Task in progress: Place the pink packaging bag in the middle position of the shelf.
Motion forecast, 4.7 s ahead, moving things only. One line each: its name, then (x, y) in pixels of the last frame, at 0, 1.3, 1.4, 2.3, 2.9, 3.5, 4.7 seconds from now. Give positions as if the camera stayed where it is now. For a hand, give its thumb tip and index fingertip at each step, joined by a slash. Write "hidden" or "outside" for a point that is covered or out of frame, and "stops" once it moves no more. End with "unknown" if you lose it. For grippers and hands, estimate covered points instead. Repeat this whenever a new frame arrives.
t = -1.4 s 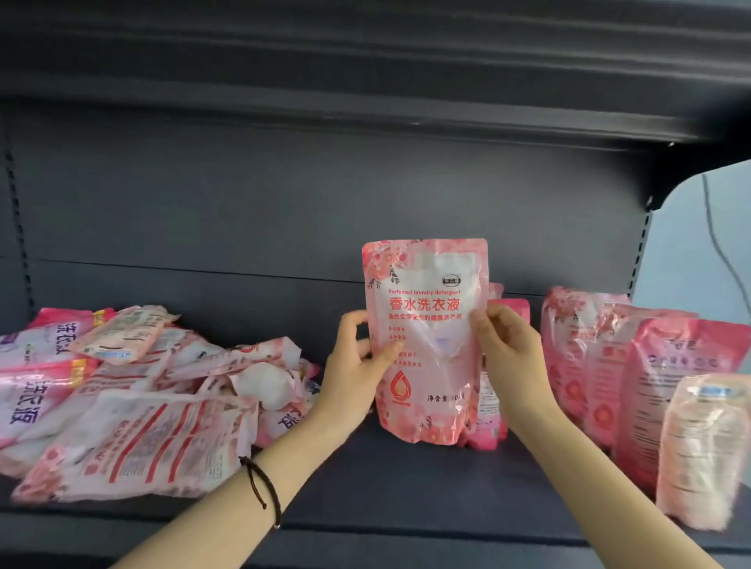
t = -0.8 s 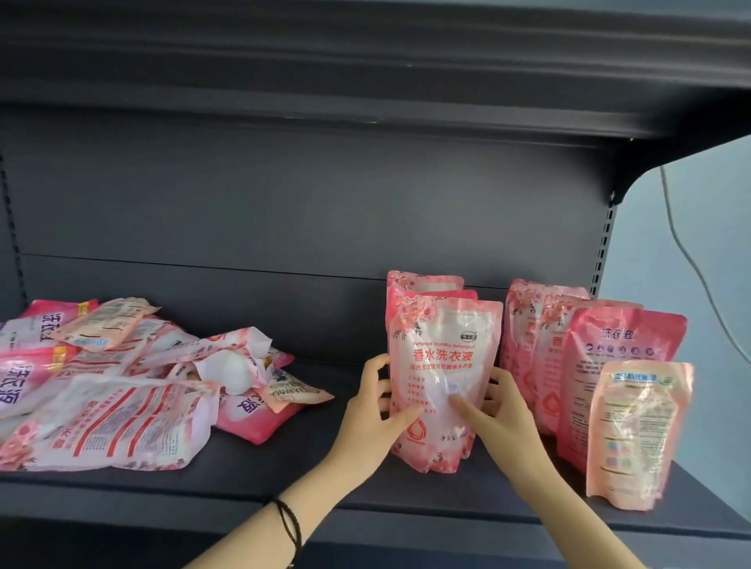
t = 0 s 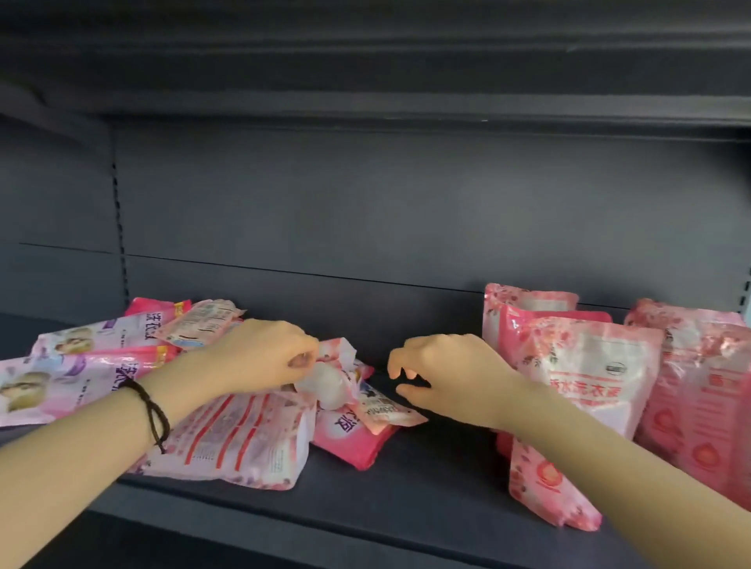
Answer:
pale pink floral detergent pouch: (323, 354) (281, 303) (293, 292) (379, 307) (326, 287) stops
bright pink detergent pouch: (332, 382) (332, 382) (332, 382) (332, 382) (332, 382) (337, 349) (319, 336)
left hand: (309, 362)/(306, 366) (292, 295)/(292, 275) (288, 297)/(283, 265) (391, 307)/(394, 304) (345, 336)/(349, 331) (305, 320)/(289, 356) (314, 315)/(321, 306)
right hand: (395, 377)/(386, 367) (320, 304)/(327, 316) (337, 289)/(343, 303) (432, 306)/(427, 314) (383, 314)/(375, 310) (344, 322)/(339, 328) (323, 313)/(327, 320)

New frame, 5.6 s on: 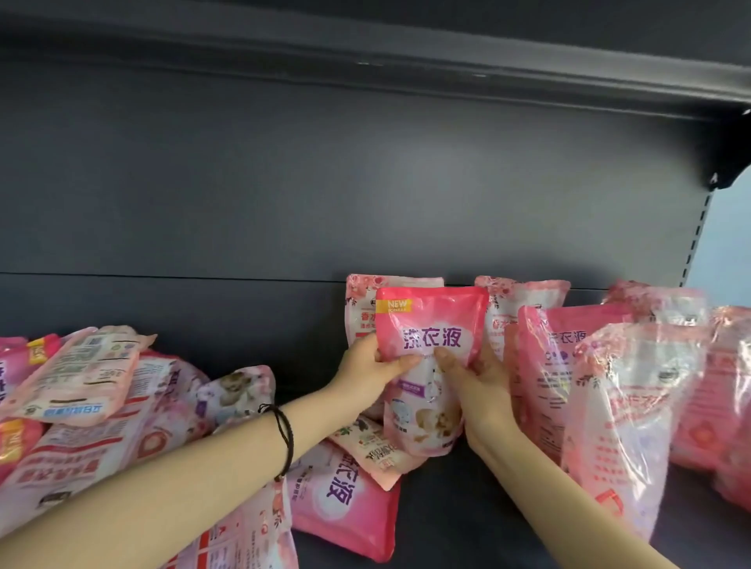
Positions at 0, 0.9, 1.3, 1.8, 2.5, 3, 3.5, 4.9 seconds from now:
bright pink detergent pouch: (427, 366) (406, 370) (408, 339) stops
small peach pouch: (375, 449) (375, 449) (327, 439) (308, 388) (433, 415) (446, 422) (449, 438) (436, 435)
left hand: (419, 358)/(413, 340) (330, 378)/(339, 368) (295, 450)/(315, 440) (300, 351)/(302, 356) (389, 363)/(386, 374) (396, 375)/(397, 383) (400, 380)/(402, 389) (245, 433)/(259, 409)
right hand: (436, 350)/(444, 334) (423, 345)/(454, 314) (328, 419)/(325, 412) (352, 382)/(354, 382) (470, 344)/(467, 349) (480, 343)/(463, 340) (481, 355)/(467, 350) (283, 456)/(303, 439)

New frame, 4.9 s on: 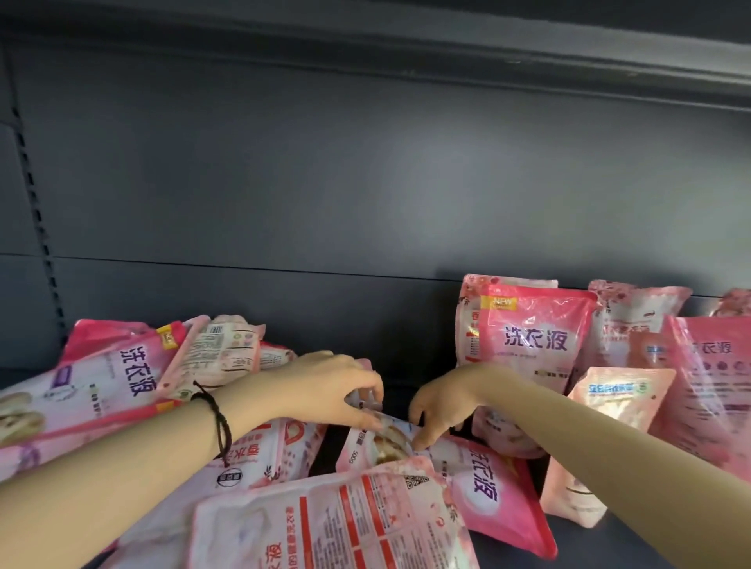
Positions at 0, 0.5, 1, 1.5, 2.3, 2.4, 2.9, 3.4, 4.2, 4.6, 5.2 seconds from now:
bright pink detergent pouch: (458, 475) (414, 430) (377, 409) (371, 326) (449, 297) (494, 303) (687, 461) (667, 469) (565, 413) (571, 411) (571, 411)
left hand: (388, 426)/(385, 403) (387, 395)/(389, 361) (362, 399)/(344, 397) (341, 335)/(341, 330) (410, 250)/(413, 255) (454, 250)/(455, 253) (650, 397)/(639, 398) (674, 504)/(625, 449) (557, 438)/(520, 397) (531, 421)/(527, 418) (307, 419)/(284, 411)
right hand: (409, 450)/(416, 434) (386, 385)/(391, 388) (425, 377)/(439, 333) (405, 329)/(389, 317) (494, 259)/(478, 257) (544, 263)/(527, 259) (749, 415)/(728, 414) (710, 506)/(712, 448) (593, 450)/(601, 402) (657, 442)/(646, 405) (375, 436)/(375, 415)

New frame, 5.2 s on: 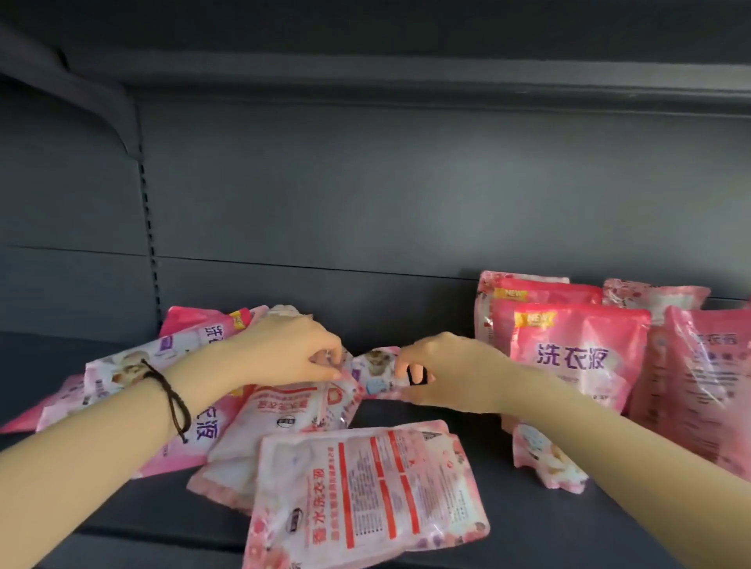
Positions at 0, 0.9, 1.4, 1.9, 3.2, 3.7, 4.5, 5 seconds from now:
pale pink floral detergent pouch: (364, 493) (388, 356) (437, 377) (602, 428) (585, 414) stops
bright pink detergent pouch: (378, 371) (378, 371) (378, 371) (378, 371) (378, 371) (364, 358) (393, 324) (404, 322)
left hand: (346, 375)/(328, 371) (347, 296)/(341, 283) (414, 328)/(414, 317) (583, 375)/(574, 360) (331, 322)/(337, 313) (342, 294)/(343, 281) (377, 297)/(382, 296) (394, 317)/(391, 306)
right hand: (398, 390)/(399, 378) (434, 346)/(426, 357) (484, 378)/(470, 385) (654, 422)/(638, 443) (335, 345)/(337, 343) (359, 332)/(354, 335) (423, 308)/(422, 307) (440, 313)/(435, 315)

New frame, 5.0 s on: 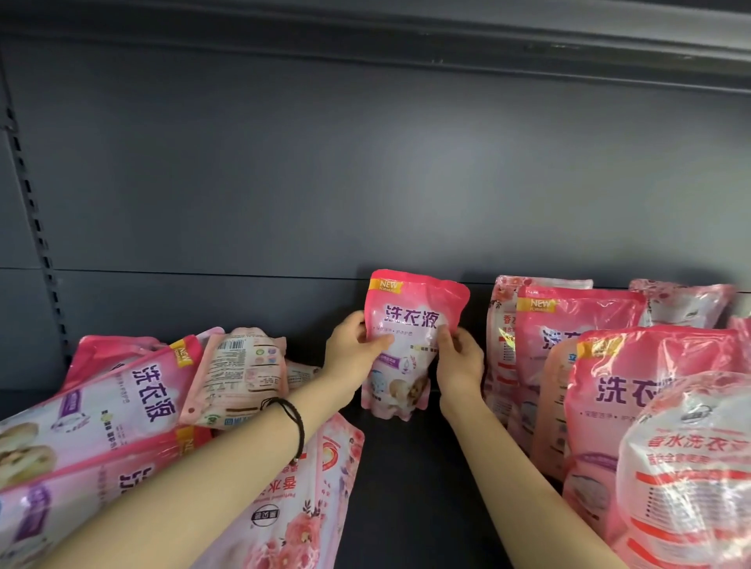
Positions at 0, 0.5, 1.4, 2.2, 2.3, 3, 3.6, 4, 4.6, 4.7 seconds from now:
bright pink detergent pouch: (407, 344) (397, 322) stops
small peach pouch: (238, 378) (238, 378) (247, 331) (421, 384) (423, 384) (432, 366) stops
pale pink floral detergent pouch: (270, 499) (270, 499) (270, 499) (270, 499) (270, 499) (270, 499) (258, 466) (254, 468) (248, 385) (250, 380)
left hand: (391, 335)/(385, 321) (316, 348)/(312, 346) (224, 302)/(219, 308) (393, 331)/(388, 333) (399, 330)/(395, 330) (231, 493)/(250, 453) outside/(256, 515) outside (218, 406)/(206, 380) (211, 387)/(212, 387)
right hand: (445, 326)/(437, 328) (382, 314)/(374, 311) (274, 334)/(278, 333) (448, 320)/(443, 328) (454, 324)/(455, 320) (304, 490)/(271, 474) (278, 556)/(278, 544) (295, 551)/(311, 556) (275, 309)/(276, 310) (281, 347)/(287, 334)

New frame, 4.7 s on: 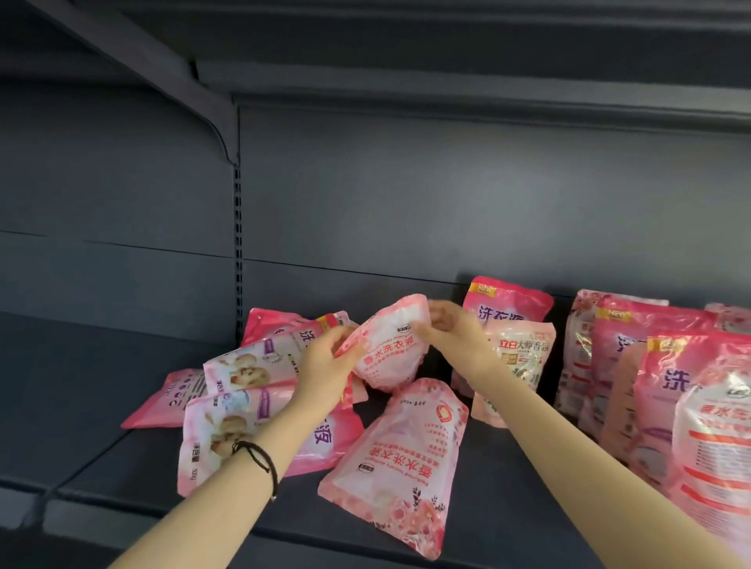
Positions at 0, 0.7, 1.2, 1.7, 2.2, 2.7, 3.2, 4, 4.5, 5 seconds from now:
pale pink floral detergent pouch: (390, 344) (526, 380) (536, 377) stops
pale pink floral detergent pouch: (399, 463) (399, 463) (399, 463) (399, 463) (409, 470) (388, 436) (392, 466) (504, 402) (574, 432) (564, 443)
left hand: (368, 344)/(371, 343) (509, 311)/(498, 322) (493, 339)/(483, 313) (371, 435)/(369, 410) (380, 407)/(383, 384) (354, 388)/(376, 348) (377, 423)/(400, 436) (485, 371)/(487, 365) (558, 404)/(550, 385) (491, 378)/(484, 375)
right hand: (413, 323)/(414, 315) (562, 344)/(554, 347) (579, 335)/(592, 280) (474, 422)/(446, 402) (404, 386)/(423, 391) (403, 338)/(410, 335) (407, 361)/(404, 358) (546, 398)/(540, 382) (602, 409)/(648, 354) (580, 378)/(575, 356)

